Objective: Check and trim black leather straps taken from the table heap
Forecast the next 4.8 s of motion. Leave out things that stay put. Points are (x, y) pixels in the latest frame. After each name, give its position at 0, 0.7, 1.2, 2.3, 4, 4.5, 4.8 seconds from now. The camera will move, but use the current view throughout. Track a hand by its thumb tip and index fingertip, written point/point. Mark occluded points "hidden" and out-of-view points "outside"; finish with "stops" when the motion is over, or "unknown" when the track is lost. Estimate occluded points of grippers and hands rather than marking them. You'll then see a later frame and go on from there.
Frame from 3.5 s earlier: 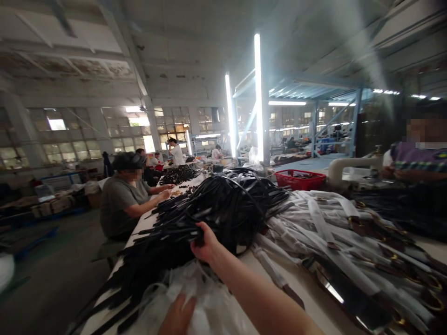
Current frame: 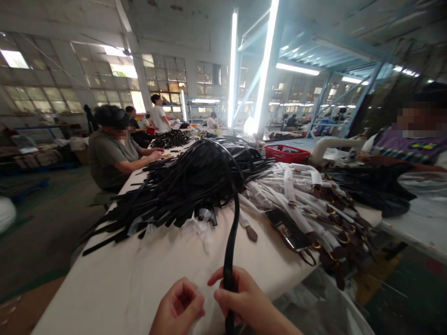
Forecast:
black leather strap: (231, 244) (246, 245) (252, 247) (255, 256) (247, 265) (239, 288) (232, 300)
right hand: (210, 295)/(209, 289) (224, 277)/(220, 288) (213, 287)/(213, 289) (213, 298)/(213, 301) (221, 274)/(215, 287) (203, 322)/outside (226, 275)/(229, 295)

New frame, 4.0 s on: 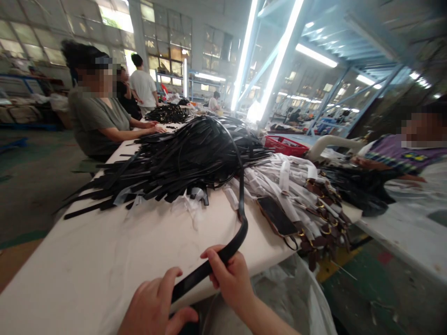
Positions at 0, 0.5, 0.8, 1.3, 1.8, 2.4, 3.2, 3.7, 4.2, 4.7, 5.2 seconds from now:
black leather strap: (234, 244) (224, 263) (216, 273) (199, 282) (185, 304) outside outside outside outside outside outside
clear plastic sleeve: (171, 305) hidden hidden hidden outside outside outside outside outside outside hidden
left hand: (187, 303)/(180, 274) (178, 300)/(190, 279) (183, 294)/(189, 274) (182, 301)/(188, 269) outside/(171, 313) outside (161, 321)/outside outside outside outside outside
right hand: (209, 249)/(201, 261) (187, 291)/(196, 304) (214, 251)/(215, 269) (185, 279)/(190, 291) (187, 270)/(195, 283) (183, 296)/(195, 308) (170, 294)/(161, 307) (125, 308)/(117, 319) outside outside outside

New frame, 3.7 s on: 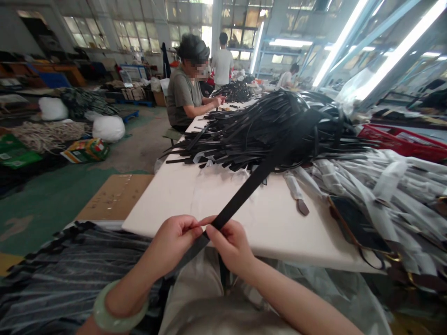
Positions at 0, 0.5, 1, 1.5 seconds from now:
black leather strap: (199, 244) (165, 247) (151, 239) (140, 249)
clear plastic sleeve: (186, 257) (162, 255) (147, 243) (139, 261)
left hand: (203, 229)/(196, 242) (174, 224)/(171, 235) (158, 220)/(154, 235) (150, 217)/(151, 231)
right hand: (216, 216)/(210, 221) (182, 229)/(190, 232) (159, 225)/(160, 222) (146, 223)/(150, 227)

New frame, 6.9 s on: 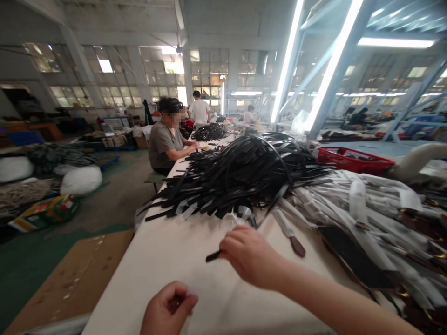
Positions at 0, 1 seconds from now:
black leather strap: (269, 210) (286, 235)
clear plastic sleeve: (187, 318) (202, 321)
left hand: (199, 291)/(189, 303) (206, 307)/(209, 321)
right hand: (218, 248)/(222, 252) (221, 307)/(227, 303)

